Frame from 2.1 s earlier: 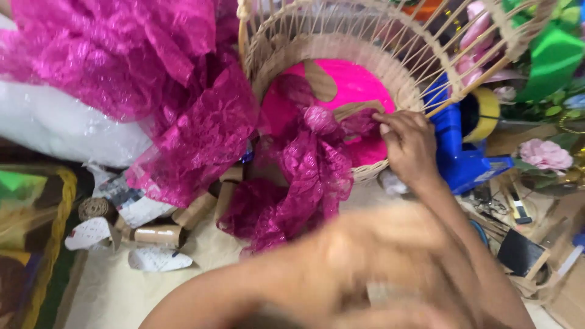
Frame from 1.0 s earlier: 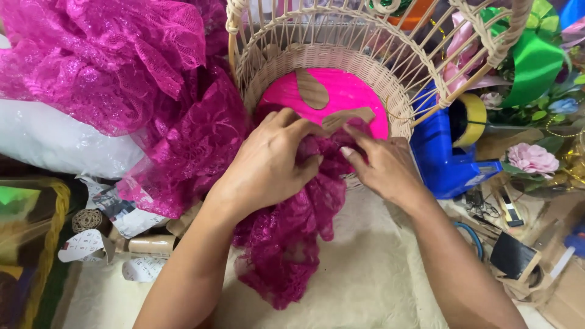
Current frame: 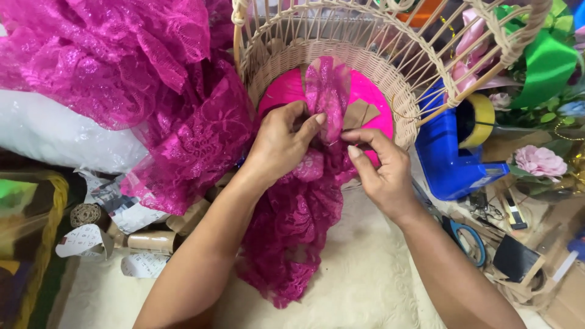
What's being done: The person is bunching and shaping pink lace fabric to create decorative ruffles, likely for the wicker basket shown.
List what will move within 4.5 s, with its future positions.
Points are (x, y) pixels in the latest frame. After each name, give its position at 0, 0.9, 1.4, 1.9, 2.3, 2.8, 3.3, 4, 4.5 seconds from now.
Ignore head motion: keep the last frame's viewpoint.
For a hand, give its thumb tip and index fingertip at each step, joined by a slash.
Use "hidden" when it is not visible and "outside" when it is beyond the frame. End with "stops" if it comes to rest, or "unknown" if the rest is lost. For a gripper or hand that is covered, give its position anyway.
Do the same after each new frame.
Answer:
pink lace piece with wrapped petal and ball: (314, 183) (314, 183) (316, 183) (318, 184) (320, 180) (326, 180) stops
left hand: (321, 119)/(316, 129) (326, 125)/(331, 114) (333, 129)/(340, 117) (335, 141)/(334, 119) (335, 138)/(336, 128) (334, 134)/(340, 130) (336, 137)/(341, 142) (338, 140)/(344, 134) (338, 142)/(338, 136)
right hand: (351, 144)/(343, 133) (341, 144)/(333, 138) (340, 159)/(342, 154) (344, 136)/(343, 112) (345, 102)/(354, 81) (346, 103)/(360, 89) (342, 107)/(356, 91) (337, 114)/(349, 102) (327, 112)/(336, 97)

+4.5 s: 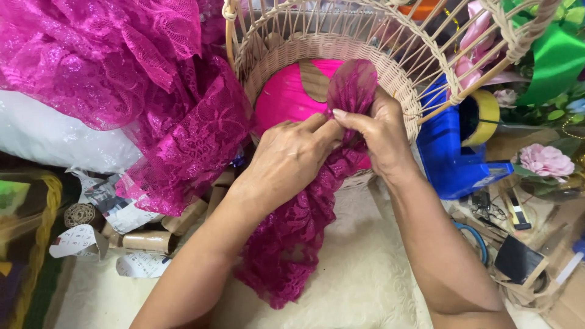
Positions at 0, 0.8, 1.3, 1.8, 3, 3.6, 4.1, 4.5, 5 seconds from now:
left hand: (336, 141)/(335, 135) (334, 131)/(339, 126) (339, 135)/(339, 129) (328, 161)/(326, 149) (346, 137)/(338, 120) (365, 147)/(351, 146) (358, 144)/(353, 134) (355, 140)/(352, 131) (343, 144)/(338, 145)
right hand: (324, 109)/(333, 94) (357, 92)/(368, 75) (348, 106)/(354, 91) (325, 118)/(329, 112) (364, 98)/(377, 79) (355, 103)/(369, 91) (367, 94)/(375, 92) (363, 91)/(370, 90) (343, 106)/(350, 101)

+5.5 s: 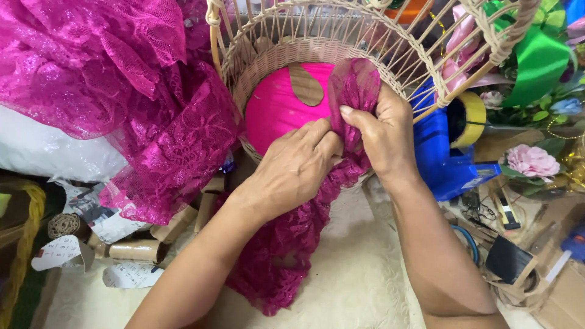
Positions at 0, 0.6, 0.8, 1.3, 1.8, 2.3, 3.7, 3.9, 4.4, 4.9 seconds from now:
pink lace piece with wrapped petal and ball: (322, 194) (327, 192) (327, 193) (328, 196) (324, 193) (321, 193) (312, 193) (314, 191) (316, 188) (308, 185)
left hand: (339, 159)/(330, 154) (347, 144)/(351, 134) (351, 146)/(345, 145) (334, 152)/(340, 154) (334, 154)/(328, 156) (335, 154)/(330, 156) (334, 143)/(322, 134) (338, 146)/(326, 138) (332, 128)/(336, 134) (330, 124)/(328, 124)
right hand: (344, 109)/(351, 106) (373, 90)/(376, 83) (366, 99)/(372, 93) (352, 107)/(352, 90) (345, 110)/(353, 96) (362, 101)/(370, 77) (322, 98)/(320, 107) (328, 88)/(333, 92) (335, 94)/(319, 93) (333, 133)/(308, 123)

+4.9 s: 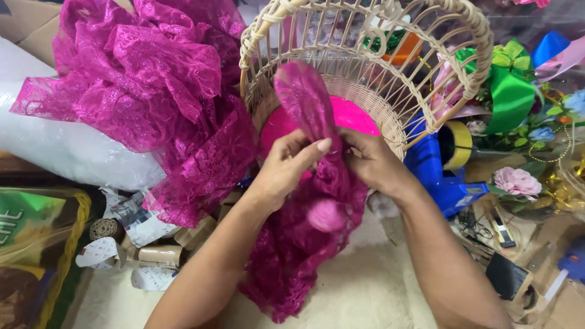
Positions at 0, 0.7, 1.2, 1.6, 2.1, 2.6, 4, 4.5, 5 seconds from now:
left hand: (334, 144)/(333, 145) (315, 134)/(322, 153) (315, 136)/(316, 156) (304, 134)/(306, 153) (313, 131)/(317, 150) (341, 143)/(334, 142) (322, 130)/(341, 139) (325, 138)/(346, 129) (339, 145)/(352, 143)
right hand: (338, 153)/(316, 144) (335, 170)/(341, 171) (333, 175)/(347, 179) (330, 191)/(342, 200) (348, 185)/(349, 177) (333, 177)/(341, 176) (342, 160)/(339, 154) (341, 170)/(332, 170) (335, 176)/(342, 175)

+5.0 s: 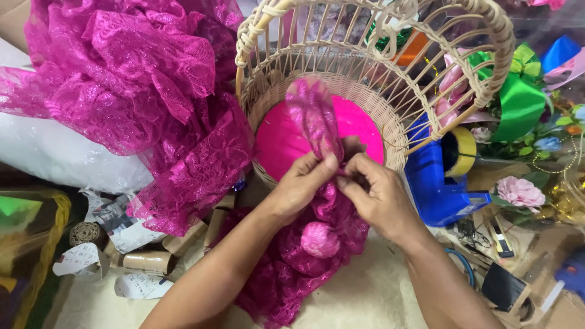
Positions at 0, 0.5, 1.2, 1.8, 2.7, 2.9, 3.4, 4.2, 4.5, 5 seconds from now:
left hand: (343, 151)/(357, 148) (341, 154)/(350, 169) (327, 134)/(329, 163) (339, 157)/(364, 137) (322, 146)/(333, 158) (328, 143)/(340, 158) (328, 148)/(337, 163) (339, 158)/(349, 152) (339, 160)/(350, 157) (340, 148)/(345, 161)
right hand: (337, 182)/(345, 181) (337, 182)/(347, 191) (352, 164)/(346, 172) (324, 173)/(322, 181) (324, 189)/(340, 203) (332, 188)/(345, 200) (333, 188)/(341, 199) (347, 177)/(349, 179) (331, 180)/(338, 186) (341, 183)/(347, 187)

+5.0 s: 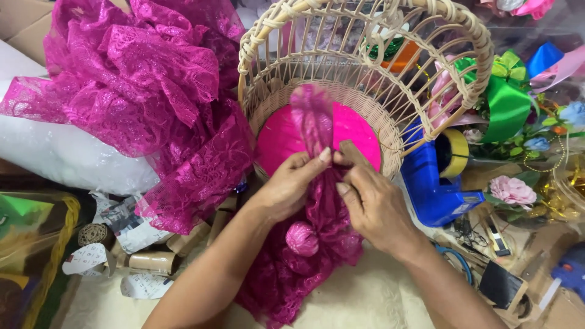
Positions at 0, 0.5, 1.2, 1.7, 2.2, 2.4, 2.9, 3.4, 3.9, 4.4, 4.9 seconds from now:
left hand: (337, 150)/(342, 163) (339, 153)/(346, 150) (340, 137)/(347, 156) (333, 152)/(342, 161) (333, 158)/(346, 163) (329, 159)/(342, 166) (326, 157)/(336, 170) (304, 136)/(327, 151) (322, 149)/(336, 145) (325, 157)/(335, 146) (327, 153)/(336, 151)
right hand: (339, 185)/(345, 189) (329, 184)/(337, 182) (333, 174)/(341, 163) (331, 177)/(339, 178) (331, 183)/(343, 192) (331, 185)/(342, 192) (327, 190)/(337, 197) (328, 179)/(328, 185) (326, 176)/(335, 173) (326, 179)/(335, 176) (326, 192)/(335, 200)

